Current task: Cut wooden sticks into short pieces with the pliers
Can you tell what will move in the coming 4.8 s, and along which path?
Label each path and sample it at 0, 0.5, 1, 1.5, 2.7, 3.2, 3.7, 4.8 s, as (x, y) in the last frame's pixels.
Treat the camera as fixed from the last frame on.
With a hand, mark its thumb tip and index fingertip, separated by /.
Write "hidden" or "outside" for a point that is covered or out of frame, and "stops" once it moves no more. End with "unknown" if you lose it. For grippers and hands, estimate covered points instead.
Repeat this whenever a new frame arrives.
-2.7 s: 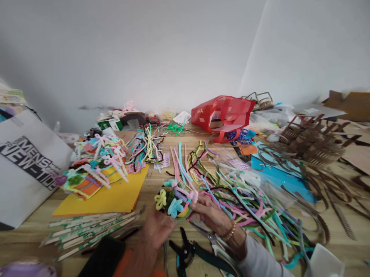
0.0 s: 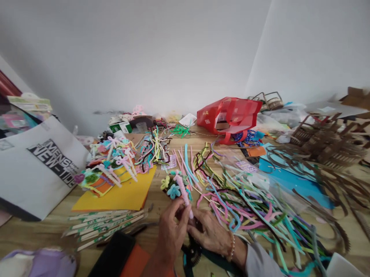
pipe-cleaner flower basket: (175, 190) (190, 189) (195, 193) (95, 127) (89, 156) stops
left hand: (191, 207)/(191, 209) (199, 212)/(199, 218) (204, 226)/(206, 207) (126, 139)/(119, 132) (184, 192)/(186, 191) (198, 181)/(195, 170) (197, 202)/(199, 186) (205, 214)/(216, 205)
right hand: (188, 230)/(187, 227) (186, 229)/(186, 234) (187, 233)/(187, 240) (189, 231)/(188, 234) (188, 231)/(186, 233) (189, 229)/(188, 233) (198, 207)/(197, 213) (215, 194)/(216, 195)

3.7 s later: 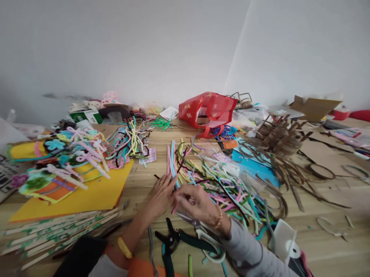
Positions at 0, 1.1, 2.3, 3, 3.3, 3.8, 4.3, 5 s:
white-handled scissors: (201, 231) (201, 231) (201, 231) (196, 230) (210, 227) (211, 244) outside outside
long wooden stick: hidden hidden (156, 231) (148, 230) (148, 228) (149, 226) (147, 225) (146, 227)
short wooden stick pieces: hidden hidden (169, 219) (155, 219) (155, 218) (156, 218) (153, 216) (152, 218)
left hand: (176, 194)/(179, 178) (184, 204)/(194, 195) (168, 208)/(170, 217) (159, 206)/(157, 218) (159, 207)/(157, 220) (159, 206)/(159, 219) (157, 203)/(157, 215) (156, 207)/(156, 214)
right hand: (178, 198)/(176, 205) (194, 185)/(195, 185) (174, 225)/(172, 207) (214, 228)/(205, 226) (227, 225)/(217, 223) (229, 237)/(225, 239) (239, 263)/(235, 273) (198, 272)/(198, 276)

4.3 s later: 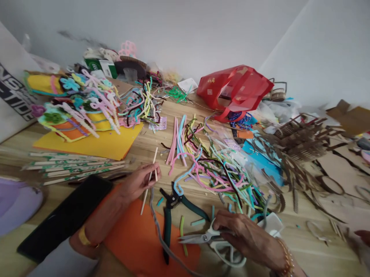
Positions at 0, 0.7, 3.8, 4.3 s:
dark green-handled pliers: (174, 200) (174, 200) hidden (236, 168)
long wooden stick: (149, 181) (142, 185) hidden (175, 188)
short wooden stick pieces: (156, 175) (155, 177) (199, 192) hidden
left hand: (161, 165)/(159, 175) (161, 168)/(159, 174) (200, 198)/(200, 199) (167, 198)/(184, 197)
right hand: (224, 232)/(219, 238) (186, 228)/(185, 230) unknown

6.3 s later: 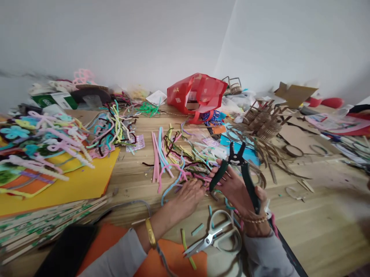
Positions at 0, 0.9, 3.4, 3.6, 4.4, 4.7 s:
dark green-handled pliers: (235, 160) (225, 162) (198, 187) (199, 185) (192, 207) (192, 209)
short wooden stick pieces: hidden (185, 206) (178, 207) (178, 206) (177, 204) (175, 204)
left hand: (197, 197)/(205, 193) (179, 207)/(181, 211) (181, 208)/(181, 213) (181, 207)/(179, 211) (182, 206)/(177, 208) (181, 206)/(177, 208)
right hand: (256, 188)/(221, 161) (243, 187)/(213, 163) (210, 204)/(185, 195) (209, 204)/(188, 196) (200, 227)/(184, 202) (200, 233)/(185, 202)

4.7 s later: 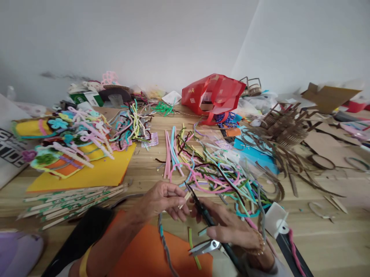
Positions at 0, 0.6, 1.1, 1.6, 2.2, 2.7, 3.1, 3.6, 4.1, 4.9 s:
dark green-handled pliers: (201, 208) (198, 207) (198, 208) (197, 208) (196, 208) (197, 211) (195, 211) (198, 205) (199, 196) (216, 180)
short wooden stick pieces: (185, 200) (184, 203) (184, 204) (183, 204) (183, 205) (183, 208) (186, 208) (189, 198) (194, 187) hidden
left hand: (191, 202)/(187, 205) (191, 205)/(187, 206) (191, 205)/(186, 206) (189, 204)/(185, 207) (191, 205)/(186, 208) (190, 210)/(184, 211) (188, 212)/(184, 218) (189, 200)/(189, 207) (190, 190)/(194, 196) (196, 176)/(195, 179)
right hand: (209, 233)/(194, 200) (205, 235)/(192, 199) (204, 236)/(187, 202) (203, 234)/(189, 201) (203, 233)/(188, 204) (204, 237)/(187, 204) (197, 232)/(189, 205) (199, 224)/(189, 201) (197, 212)/(190, 201) (211, 191)/(208, 188)

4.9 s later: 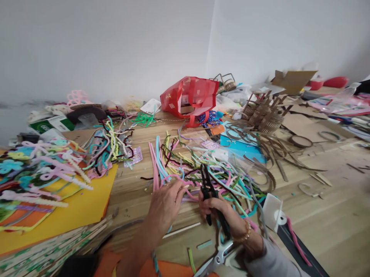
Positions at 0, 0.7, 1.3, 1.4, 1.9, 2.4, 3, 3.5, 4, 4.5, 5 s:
dark green-handled pliers: (207, 189) (216, 184) (219, 188) (217, 192) (203, 207) (198, 209) (200, 202) (188, 216) (180, 212) (185, 207) (206, 186)
short wooden stick pieces: hidden hidden (186, 194) (187, 207) (183, 220) (181, 223) (172, 217) (182, 226) (173, 218) (156, 206) hidden
left hand: (185, 189)/(186, 193) (192, 190)/(194, 192) (191, 194)/(190, 200) (190, 207)/(189, 212) (188, 219)/(186, 220) (186, 223)/(183, 223) (177, 220)/(178, 221) (186, 229)/(186, 232) (179, 220)/(178, 222) (162, 210)/(162, 212) (177, 215)/(178, 221)
right hand: (203, 203)/(200, 200) (209, 197)/(206, 196) (212, 206)/(206, 197) (211, 212)/(204, 198) (200, 230)/(189, 212) (198, 237)/(184, 216) (207, 222)/(189, 219) (197, 215)/(188, 242) (203, 207)/(168, 236) (207, 214)/(171, 224) (225, 189)/(190, 191)

